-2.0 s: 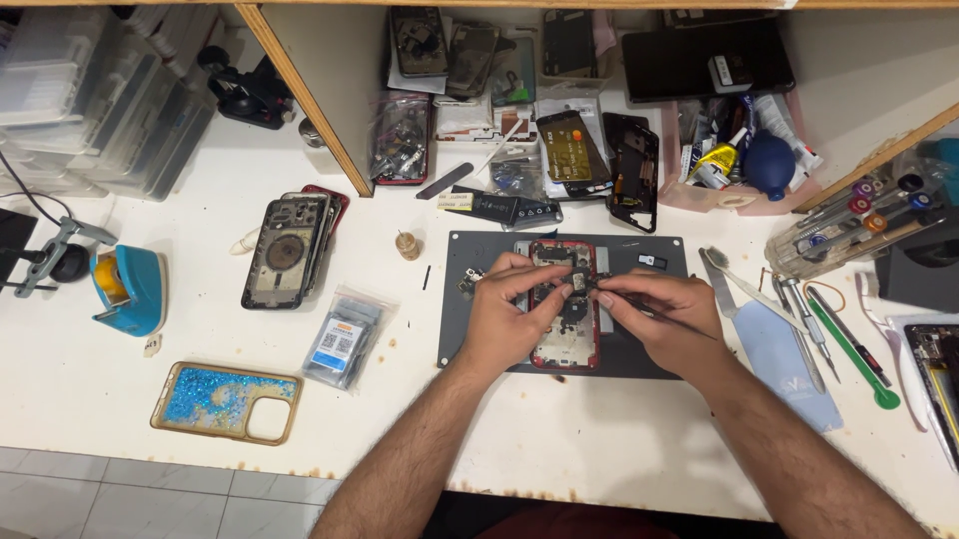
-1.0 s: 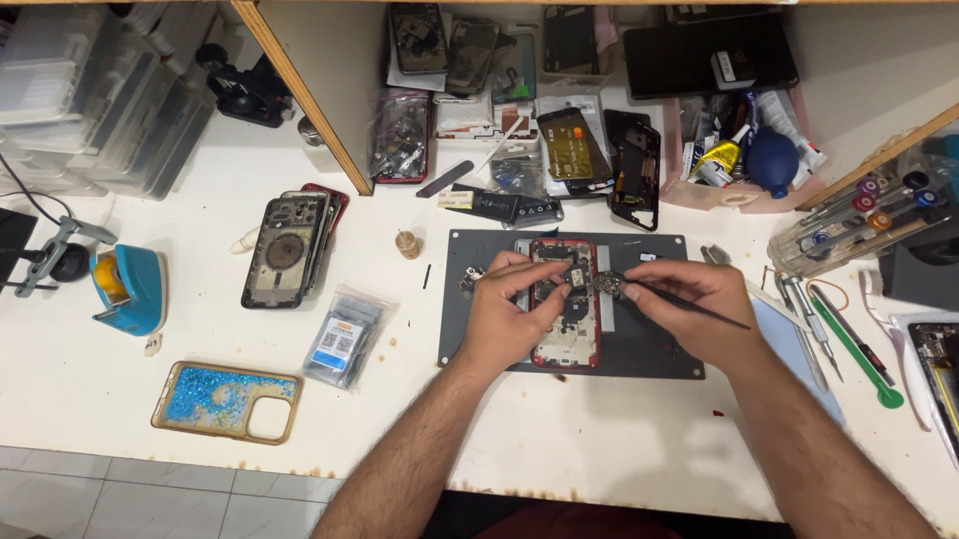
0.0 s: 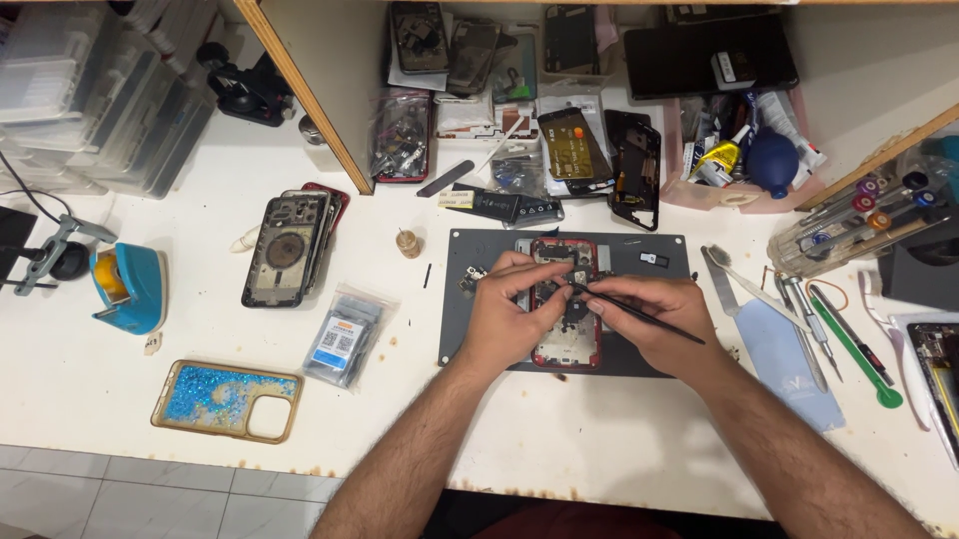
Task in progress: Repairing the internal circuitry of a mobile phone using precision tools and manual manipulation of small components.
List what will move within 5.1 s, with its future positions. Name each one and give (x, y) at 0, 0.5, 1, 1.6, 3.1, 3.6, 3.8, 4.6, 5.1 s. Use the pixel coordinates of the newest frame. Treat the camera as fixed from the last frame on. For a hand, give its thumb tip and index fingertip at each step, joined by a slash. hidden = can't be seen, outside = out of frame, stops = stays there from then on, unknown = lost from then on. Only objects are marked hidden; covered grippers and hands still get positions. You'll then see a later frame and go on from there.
black precision tweezers: (646, 316) (650, 310) (684, 306) (658, 313) (658, 315) (656, 316) (655, 316) (658, 312) (695, 300)
right hand: (595, 304)/(592, 283) (600, 300)/(594, 286) (630, 296)/(625, 279) (608, 303)/(606, 282) (609, 299)/(603, 282) (606, 304)/(602, 283) (607, 304)/(603, 284) (606, 300)/(600, 285) (637, 285)/(635, 275)

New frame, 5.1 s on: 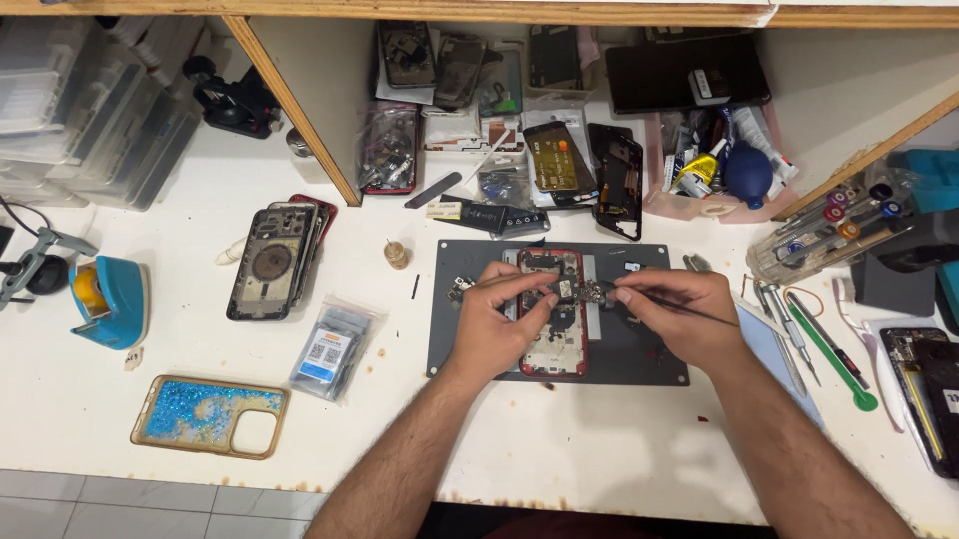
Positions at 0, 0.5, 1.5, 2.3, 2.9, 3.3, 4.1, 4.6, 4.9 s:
black precision tweezers: (677, 307) (670, 311) (644, 318) (674, 310) (648, 317) (646, 316) (646, 316) (666, 310) (675, 309)
right hand: (622, 293)/(620, 283) (617, 299)/(617, 279) (594, 305)/(589, 293) (620, 300)/(618, 281) (594, 312)/(593, 290) (594, 308)/(591, 293) (591, 307)/(589, 294) (612, 302)/(611, 284) (622, 296)/(623, 273)

